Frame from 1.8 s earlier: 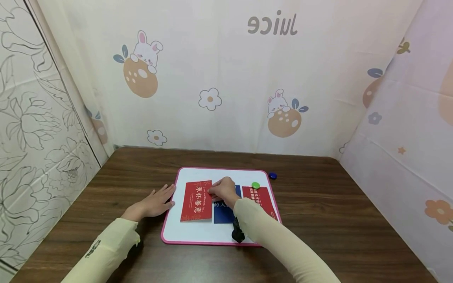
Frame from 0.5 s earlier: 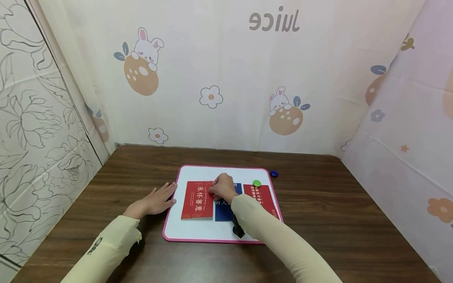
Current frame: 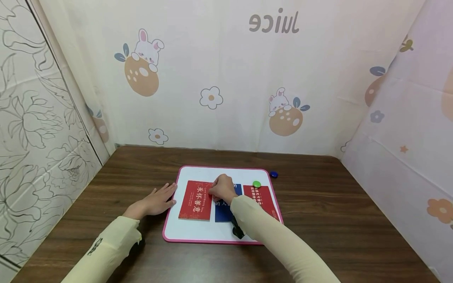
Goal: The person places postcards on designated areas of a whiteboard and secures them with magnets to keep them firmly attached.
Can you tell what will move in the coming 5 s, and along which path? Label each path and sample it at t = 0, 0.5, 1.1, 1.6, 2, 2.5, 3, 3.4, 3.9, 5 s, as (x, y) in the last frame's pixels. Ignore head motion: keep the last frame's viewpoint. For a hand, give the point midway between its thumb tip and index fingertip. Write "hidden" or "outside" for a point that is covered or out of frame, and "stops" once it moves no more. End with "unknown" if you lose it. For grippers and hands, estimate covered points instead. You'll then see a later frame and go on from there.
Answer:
right hand: (216, 191) (220, 185) (235, 175) (246, 170) (254, 167) (263, 166) (270, 168) (275, 168) (279, 168) (284, 172)

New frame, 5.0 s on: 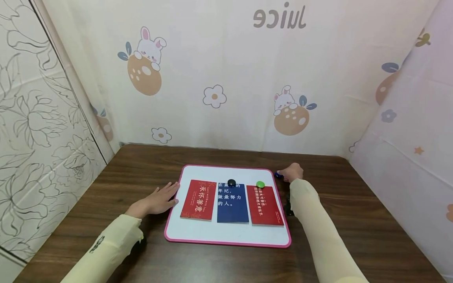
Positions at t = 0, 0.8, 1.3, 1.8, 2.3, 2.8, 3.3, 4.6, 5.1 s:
round blue magnet: (279, 175) (279, 175) (278, 174) (278, 173) (279, 171) (276, 172) (271, 172) (258, 171) (254, 170)
right hand: (289, 173) (287, 173) (287, 173) (288, 171) (289, 171) (284, 171) (281, 170) (268, 169) (264, 168)

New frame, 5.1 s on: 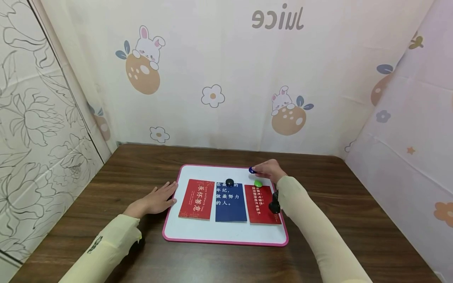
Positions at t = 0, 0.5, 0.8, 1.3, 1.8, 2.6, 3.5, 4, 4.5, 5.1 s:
round blue magnet: (252, 170) (247, 170) (244, 170) (240, 170) (236, 171) (230, 172) (222, 173) (218, 173) (211, 175) (204, 177)
right hand: (261, 168) (256, 168) (253, 168) (248, 169) (243, 169) (238, 170) (230, 171) (224, 172) (218, 172) (210, 174)

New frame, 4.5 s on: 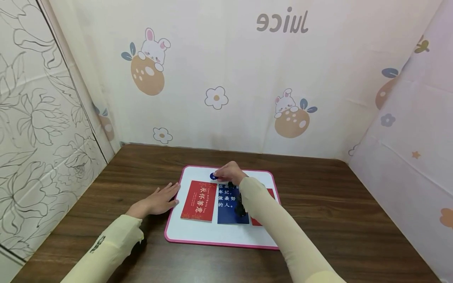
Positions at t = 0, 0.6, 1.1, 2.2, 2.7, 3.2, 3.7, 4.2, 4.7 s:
round blue magnet: (214, 176) (207, 178) stops
right hand: (221, 174) (213, 175) (212, 177) (211, 177) (211, 177) (212, 177) (212, 177) (219, 175) unknown

